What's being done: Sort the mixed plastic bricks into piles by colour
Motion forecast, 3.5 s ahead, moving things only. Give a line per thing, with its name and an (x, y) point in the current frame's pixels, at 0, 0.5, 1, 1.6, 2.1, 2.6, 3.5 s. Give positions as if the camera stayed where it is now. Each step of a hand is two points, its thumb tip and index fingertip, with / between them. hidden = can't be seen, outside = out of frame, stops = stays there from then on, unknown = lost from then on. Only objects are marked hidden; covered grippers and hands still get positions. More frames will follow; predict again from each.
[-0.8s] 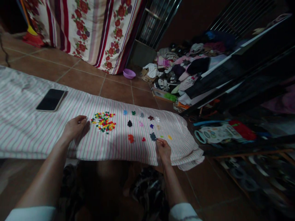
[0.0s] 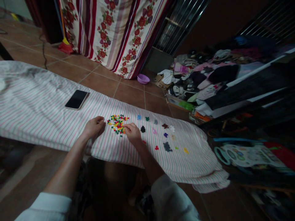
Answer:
small brown brick: hidden (119, 123) (123, 123) (137, 130) (163, 141) (164, 128) (158, 122)
left hand: (103, 121)/(104, 120) (103, 121)/(103, 120) (103, 121)/(104, 119) (103, 121)/(103, 120) (104, 122)/(103, 121) (106, 126)/(103, 121) (106, 125)/(103, 121)
right hand: (126, 128)/(122, 127) (119, 125)/(119, 125) (123, 123)/(123, 123) (137, 131)/(138, 130) (164, 141)/(164, 141) (163, 129)/(163, 129) (159, 123)/(156, 122)

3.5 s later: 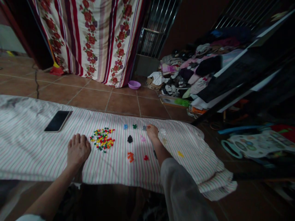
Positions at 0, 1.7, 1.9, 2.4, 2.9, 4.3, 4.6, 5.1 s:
small brown brick: (147, 128) (149, 131) (150, 131) (153, 131) hidden hidden hidden hidden
right hand: (148, 129)/(146, 127) (156, 130)/(152, 127) (153, 134)/(147, 132) (157, 134)/(151, 132) (154, 143)/(148, 139) (110, 143)/(108, 142) (110, 143)/(108, 142) (107, 143)/(107, 143)

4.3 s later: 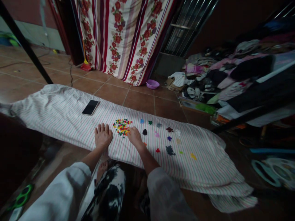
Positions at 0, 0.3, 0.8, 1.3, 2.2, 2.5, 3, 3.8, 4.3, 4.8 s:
small dark grey brick: hidden hidden hidden (125, 130) (128, 130) (135, 133) (160, 139) (175, 150) (174, 150) hidden
right hand: (128, 132)/(126, 131) (128, 132)/(127, 131) (126, 131)/(126, 131) (126, 131)/(125, 132) (131, 131)/(129, 133) (136, 134)/(135, 134) (161, 140)/(160, 139) (178, 153)/(174, 150) (177, 156)/(172, 150) (176, 155)/(173, 149)

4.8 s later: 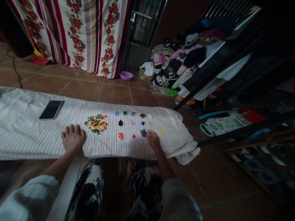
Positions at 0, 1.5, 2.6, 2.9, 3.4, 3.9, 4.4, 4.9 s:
small dark green brick: hidden hidden (101, 131) (100, 130) (105, 130) (119, 129) (129, 117) (126, 111)
right hand: (150, 135)/(147, 131) (101, 133)/(98, 131) (103, 134)/(100, 132) (103, 132)/(100, 130) (105, 132)/(103, 130) (120, 132)/(118, 130) (131, 118)/(128, 116) (128, 110)/(125, 110)

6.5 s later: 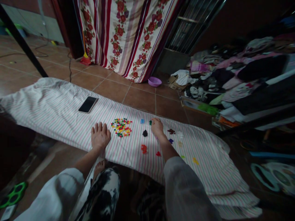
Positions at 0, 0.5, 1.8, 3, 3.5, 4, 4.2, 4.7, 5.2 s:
small dark green brick: hidden hidden (127, 120) (153, 122) (153, 122) hidden hidden hidden hidden
right hand: (154, 123)/(149, 120) (136, 125)/(132, 122) (127, 123)/(126, 122) (154, 122)/(151, 121) (155, 123)/(151, 121) (154, 122)/(150, 120) (146, 121)/(142, 120) (123, 133)/(120, 133) (122, 133)/(121, 133)

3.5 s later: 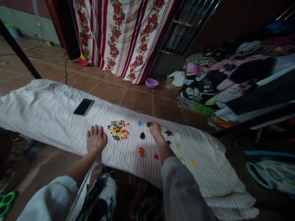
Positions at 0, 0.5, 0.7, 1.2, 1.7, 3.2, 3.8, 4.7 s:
small dark green brick: hidden hidden hidden hidden (118, 134) (149, 124) hidden hidden
right hand: (153, 125)/(148, 122) (151, 123)/(147, 121) (143, 123)/(139, 121) (120, 135)/(117, 136) (119, 136)/(118, 136) (151, 124)/(149, 123) (139, 126)/(139, 122) (140, 126)/(138, 122)

